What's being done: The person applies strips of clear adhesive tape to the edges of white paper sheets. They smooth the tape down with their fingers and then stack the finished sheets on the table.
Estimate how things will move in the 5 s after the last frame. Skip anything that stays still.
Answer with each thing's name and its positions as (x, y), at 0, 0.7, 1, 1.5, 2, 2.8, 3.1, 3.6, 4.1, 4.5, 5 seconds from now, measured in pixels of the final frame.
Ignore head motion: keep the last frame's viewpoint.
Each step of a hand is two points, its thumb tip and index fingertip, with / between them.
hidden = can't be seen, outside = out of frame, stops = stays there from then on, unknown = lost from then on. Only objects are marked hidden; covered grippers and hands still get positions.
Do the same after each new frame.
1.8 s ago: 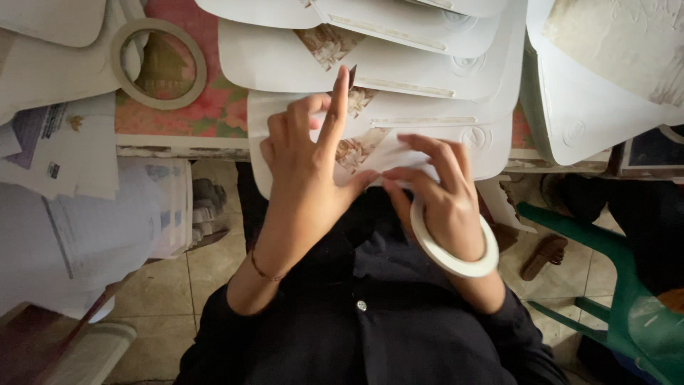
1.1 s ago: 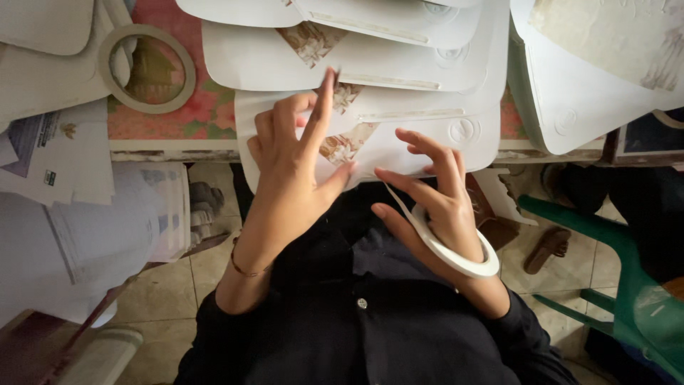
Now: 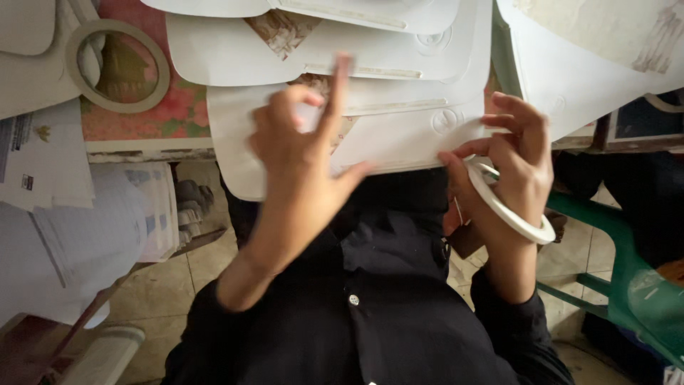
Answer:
white tape roll: (511, 203) (507, 177) (479, 193) (420, 217) (498, 214) (515, 184) (498, 181) (471, 216) (421, 217) (517, 202) (541, 207)
small dark cutting blade: (351, 64) hidden hidden hidden (326, 76) (401, 15) (378, 27) (343, 46) (311, 63) (333, 82) hidden
white sheet with floral print: (363, 141) (332, 92) (327, 100) (303, 42) stops
white sheet with floral print: hidden (307, 165) (307, 165) (331, 158) (345, 154) (363, 110) (339, 105) (330, 110) stops
white sheet with floral print: hidden hidden hidden hidden hidden (367, 155) (367, 155) (367, 155) (349, 147) (359, 152) (377, 137)
left hand: (377, 164)/(335, 68) (375, 140)/(401, 101) (411, 137)/(423, 108) (332, 154)/(313, 82) (347, 166)/(315, 74) (325, 72)/(382, 27) (396, 143)/(413, 115) (379, 117)/(375, 104) (350, 160)/(295, 68) (345, 167)/(324, 78) (348, 110)/(403, 71)
right hand: (443, 149)/(459, 152) (438, 124)/(444, 118) (439, 131)/(440, 130) (353, 172)/(353, 171) (418, 166)/(431, 159) (448, 119)/(464, 120) (446, 118)/(453, 126) (415, 161)/(420, 146) (353, 174)/(347, 167) (444, 154)/(460, 155) (465, 143)/(484, 146)

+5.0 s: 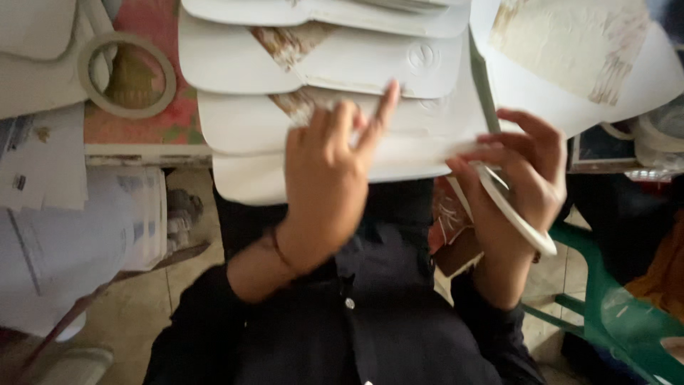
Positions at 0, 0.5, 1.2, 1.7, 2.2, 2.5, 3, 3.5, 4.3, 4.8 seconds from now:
white tape roll: (515, 211) (482, 194) (469, 209) (462, 203) (460, 205) (467, 208) (466, 201) (463, 205) (478, 210) (460, 246)
white sheet with floral print: (372, 148) (339, 125) (342, 163) (334, 157) (335, 164) (335, 165) (335, 166) (335, 167) (340, 138) (336, 138)
left hand: (345, 125)/(397, 90) (393, 159)/(409, 141) (370, 235)/(402, 216) (325, 266)/(365, 250) (321, 240)/(355, 219) (349, 291)/(382, 260) outside/(440, 369) outside (404, 209)/(404, 147) (418, 199)/(409, 142)
right hand: (450, 154)/(466, 158) (435, 138)/(440, 140) (428, 153)/(435, 159) (423, 150)/(426, 152) (418, 151)/(434, 157) (425, 156)/(451, 172) (411, 181)/(421, 190) (423, 146)/(426, 155) (430, 151)/(435, 156) (431, 189)/(433, 192)

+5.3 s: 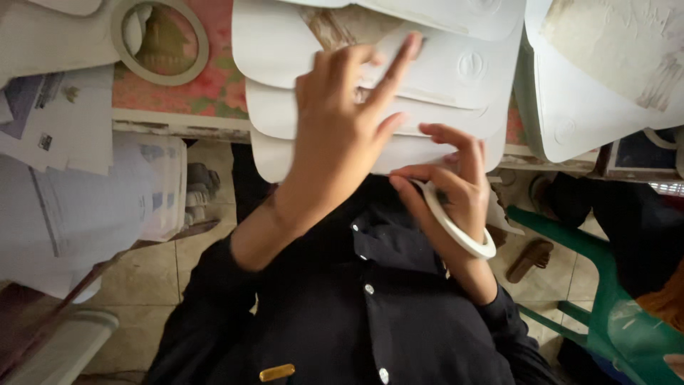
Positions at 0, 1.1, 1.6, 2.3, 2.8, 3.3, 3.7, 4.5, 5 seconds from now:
white tape roll: (458, 219) (528, 217) (531, 191) (488, 217) (452, 215) (528, 210) (538, 201) (504, 219) (442, 212)
small dark cutting blade: (421, 45) hidden hidden hidden (370, 78) (407, 70) hidden hidden (371, 82)
white sheet with floral print: (385, 155) (408, 151) (412, 111) (379, 48) stops
white sheet with floral print: hidden hidden (404, 154) (404, 154) (387, 144) (392, 143) (410, 120) (375, 100) (379, 50)
white sheet with floral print: hidden hidden hidden hidden hidden hidden (408, 156) (408, 156) (382, 140)
left hand: (405, 116)/(407, 42) (428, 170)/(438, 93) (391, 111)/(433, 75) (410, 123)/(423, 96) (374, 161)/(361, 75) (398, 157)/(403, 67) (386, 89)/(446, 60) (447, 131)/(450, 112) (365, 154)/(363, 79)
right hand: (395, 174)/(398, 171) (474, 157)/(490, 165) (481, 125)/(485, 120) (435, 164)/(439, 156) (389, 171)/(394, 156) (470, 160)/(485, 165) (479, 137)/(502, 138) (472, 157)/(470, 157) (384, 163)/(386, 163)

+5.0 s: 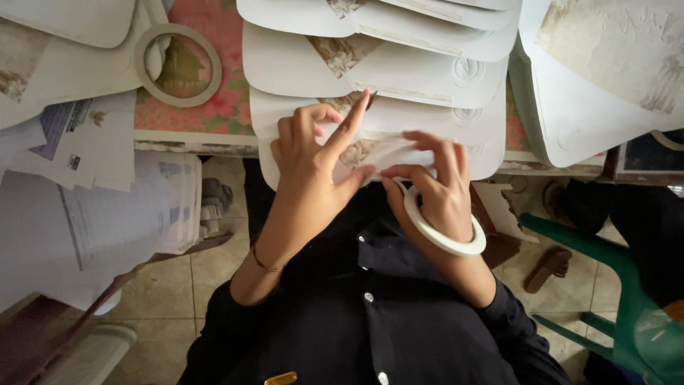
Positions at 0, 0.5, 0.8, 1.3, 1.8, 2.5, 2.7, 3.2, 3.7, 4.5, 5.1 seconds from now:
white tape roll: (445, 219) (537, 222) (529, 219) (531, 199) (496, 218) (449, 222) (501, 225) (524, 221) (526, 197) (494, 225) (486, 227)
small dark cutting blade: (372, 99) (384, 111) hidden hidden hidden (375, 100) (378, 104) hidden hidden hidden (379, 96)
white sheet with floral print: (385, 153) (394, 159) (412, 165) (424, 136) (385, 121) (379, 63) stops
white sheet with floral print: hidden hidden hidden (407, 163) (407, 163) (387, 158) (389, 158) (414, 164) (421, 129) (385, 117) (385, 117)
left hand: (369, 166)/(364, 96) (378, 170)/(382, 102) (446, 175)/(467, 112) (383, 110)/(432, 76) (439, 151)/(449, 144) (377, 172)/(369, 95) (377, 174)/(372, 98) (445, 178)/(459, 114) (387, 120)/(427, 82) (381, 137)/(415, 92) (378, 173)/(372, 92)
right hand: (387, 175)/(389, 174) (477, 169)/(491, 172) (474, 168)/(487, 173) (475, 143)/(485, 140) (459, 161)/(466, 163) (389, 180)/(399, 183) (427, 184)/(446, 165) (479, 167)/(489, 174) (480, 137)/(476, 129) (440, 176)/(443, 163) (419, 180)/(433, 158)

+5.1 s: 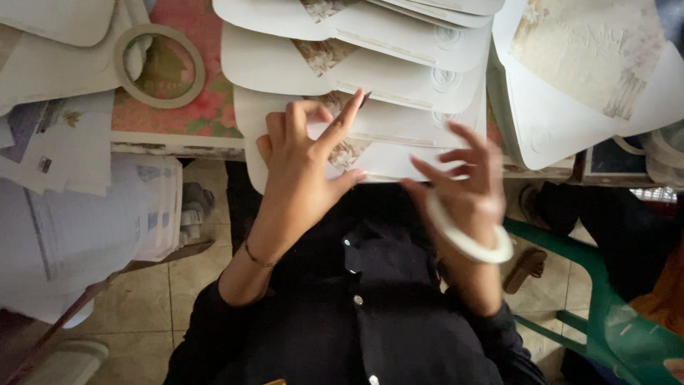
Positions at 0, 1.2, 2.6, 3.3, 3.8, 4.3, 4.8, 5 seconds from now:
white tape roll: (468, 226) (496, 196) (511, 215) (524, 201) (495, 178) (466, 211) (422, 197) (425, 201)
small dark cutting blade: (364, 99) hidden (379, 91) hidden hidden hidden (343, 59) (345, 58)
white sheet with floral print: (376, 160) (364, 130) (357, 102) stops
white sheet with floral print: hidden (332, 170) (383, 162) (399, 140) (395, 121) (349, 141) (362, 130) (359, 130)
left hand: (364, 175)/(358, 95) (404, 161)/(422, 137) (374, 174)/(372, 87) (363, 111)/(419, 76) (370, 111)/(409, 76) (413, 142)/(423, 134) (345, 132)/(332, 56) (358, 142)/(333, 55)
right hand: (404, 180)/(417, 159) (451, 141)/(454, 148) (457, 168)/(470, 170) (469, 137)/(482, 146) (449, 133)/(450, 129) (433, 152)/(436, 156) (369, 154)/(368, 152) (371, 153)/(368, 146)

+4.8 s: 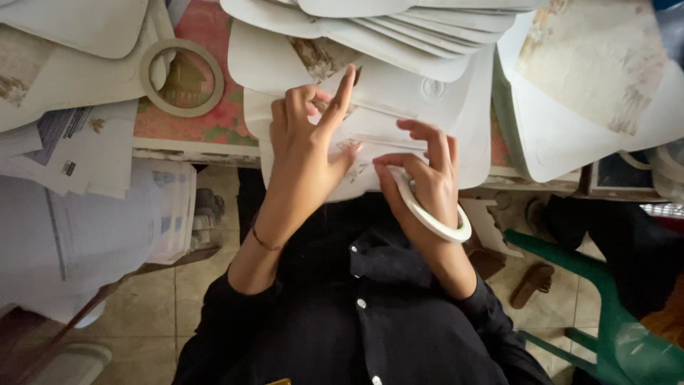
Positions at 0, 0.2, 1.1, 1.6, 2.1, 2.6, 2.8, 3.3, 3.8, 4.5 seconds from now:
white tape roll: (431, 206) (433, 210) (534, 209) (497, 193) (474, 223) (439, 226) (454, 230) (512, 222) (504, 206) (493, 239)
small dark cutting blade: (357, 75) (358, 74) hidden hidden hidden (363, 99) (370, 98) hidden hidden hidden
white sheet with floral print: (374, 141) (372, 142) (422, 148) (367, 125) (372, 128) (372, 128) (372, 128) (372, 128) hidden hidden
white sheet with floral print: (363, 182) (363, 182) (363, 182) (363, 182) (363, 182) (385, 157) (394, 155) (406, 160) (390, 132) (368, 125)
left hand: (356, 144)/(347, 72) (368, 153)/(348, 71) (420, 145)/(449, 93) (391, 154)/(427, 127) (405, 152)/(429, 129) (376, 177)/(356, 99) (376, 180)/(364, 96) (418, 185)/(421, 104) (361, 116)/(408, 83) (403, 167)/(430, 140)
right hand: (380, 164)/(379, 163) (381, 163)/(378, 157) (473, 150)/(498, 156) (449, 141)/(454, 143) (433, 178)/(437, 171) (384, 186)/(383, 184) (405, 186)/(414, 190) (462, 178)/(476, 182) (459, 151)/(464, 148) (444, 189)/(451, 187)

